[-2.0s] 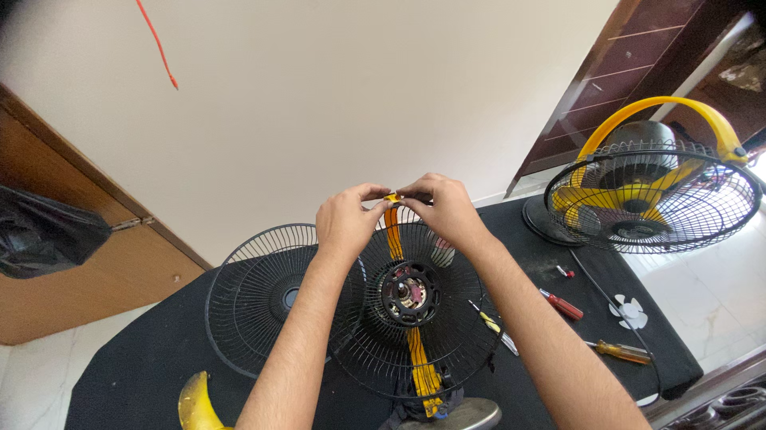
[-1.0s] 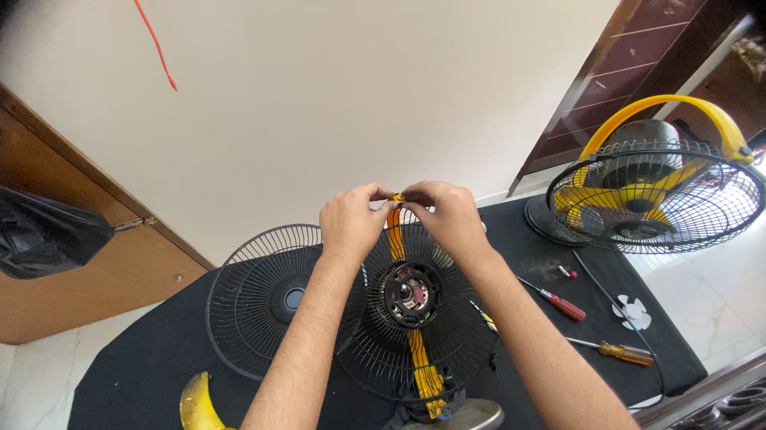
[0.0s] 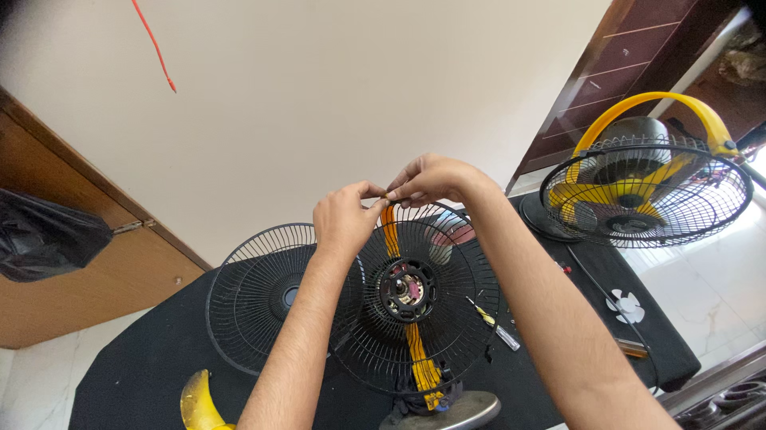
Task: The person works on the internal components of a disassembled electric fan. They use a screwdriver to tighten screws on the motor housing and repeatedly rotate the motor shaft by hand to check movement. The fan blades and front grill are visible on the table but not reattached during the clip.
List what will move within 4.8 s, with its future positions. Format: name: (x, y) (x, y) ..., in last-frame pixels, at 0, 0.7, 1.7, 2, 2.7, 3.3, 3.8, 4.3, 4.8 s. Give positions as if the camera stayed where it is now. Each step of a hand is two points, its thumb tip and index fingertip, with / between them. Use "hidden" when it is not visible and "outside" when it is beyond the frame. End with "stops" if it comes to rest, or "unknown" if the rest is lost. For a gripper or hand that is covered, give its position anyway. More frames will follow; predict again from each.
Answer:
clear and yellow tester screwdriver: (496, 326) (496, 326) (496, 326) (496, 326) (496, 326) (496, 326) (489, 312) (583, 218) (426, 191)
left hand: (387, 201)/(381, 197) (386, 201)/(382, 196) (381, 204)/(375, 189) (380, 204)/(374, 189) (387, 206)/(382, 194) (382, 199)/(378, 189) (380, 187)/(376, 176) (380, 194)/(375, 183) (382, 198)/(377, 187)
right hand: (394, 197)/(395, 195) (388, 191)/(388, 191) (390, 195)/(383, 196) (391, 195)/(386, 196) (393, 193)/(386, 194) (527, 205)/(520, 196) (488, 324)/(496, 312) (581, 220)/(585, 207) (431, 189)/(442, 176)

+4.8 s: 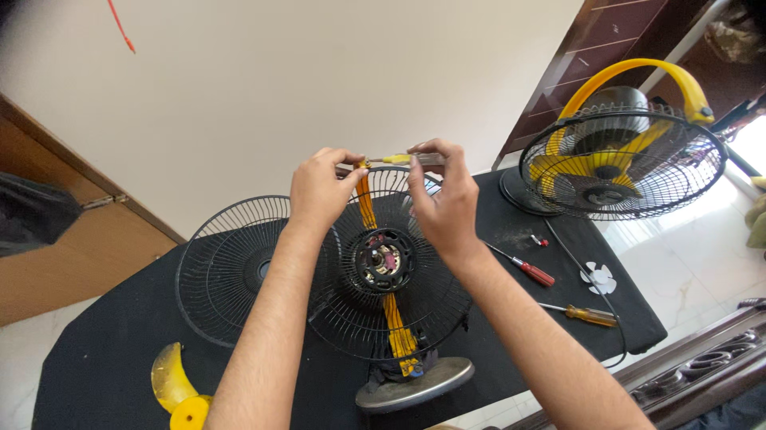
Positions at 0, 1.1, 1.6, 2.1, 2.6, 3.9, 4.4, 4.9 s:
clear and yellow tester screwdriver: (407, 159) (381, 153) (373, 149) (368, 151) (361, 152) (362, 151) (366, 152) (369, 155)
right hand: (414, 159)/(425, 146) (392, 156)/(396, 141) (375, 151)/(388, 141) (362, 143)/(387, 130) (353, 132)/(379, 127) (370, 155)/(379, 131) (374, 153)/(398, 147) (382, 149)/(388, 138)

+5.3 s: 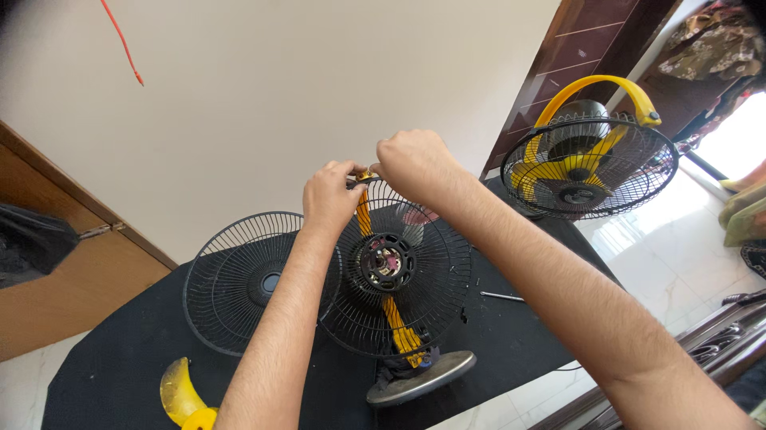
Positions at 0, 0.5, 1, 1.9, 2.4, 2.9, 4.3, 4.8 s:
right hand: (373, 173)/(399, 167) (390, 170)/(393, 163) (383, 174)/(399, 163) (378, 179)/(380, 171) (383, 166)/(378, 163) (381, 186)/(386, 169) (375, 174)/(380, 169) (387, 164)/(398, 186)

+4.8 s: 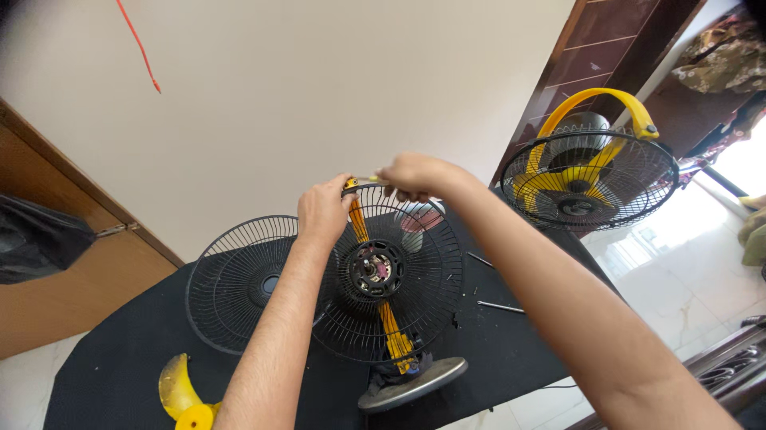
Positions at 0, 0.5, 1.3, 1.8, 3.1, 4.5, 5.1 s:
clear and yellow tester screwdriver: (376, 179) (482, 314) (483, 340) stops
left hand: (356, 194)/(349, 176) (356, 195)/(347, 173) (345, 208)/(333, 186) (349, 209)/(338, 197) (355, 211)/(345, 200) (351, 195)/(358, 191) (352, 195)/(354, 190)
right hand: (378, 172)/(389, 193) (485, 322)/(489, 310) (466, 279)/(468, 273) (436, 222)/(436, 214) (353, 196)/(360, 186) (358, 190)/(355, 177) (496, 266)/(493, 256)

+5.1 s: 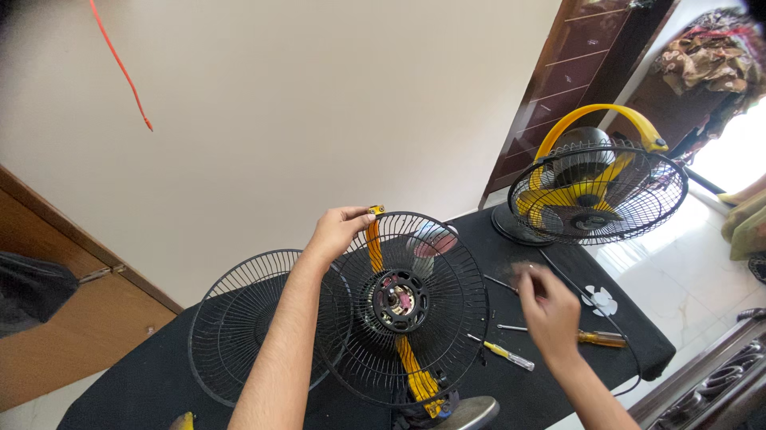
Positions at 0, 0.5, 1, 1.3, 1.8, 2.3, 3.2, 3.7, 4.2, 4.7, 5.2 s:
clear and yellow tester screwdriver: (504, 354) (513, 341) (512, 281) (420, 216) (400, 215) (392, 204) (389, 197) (389, 199) (385, 198) (377, 199) hidden
right hand: (522, 278)/(516, 268) (520, 351)/(526, 339) (519, 287)/(525, 277) (427, 224)/(431, 209) (399, 221)/(404, 207) (392, 209)/(393, 196) (385, 199)/(388, 189) (386, 204)/(389, 193) (377, 202)/(384, 197) (374, 190)/(397, 189) (373, 202)/(380, 189)

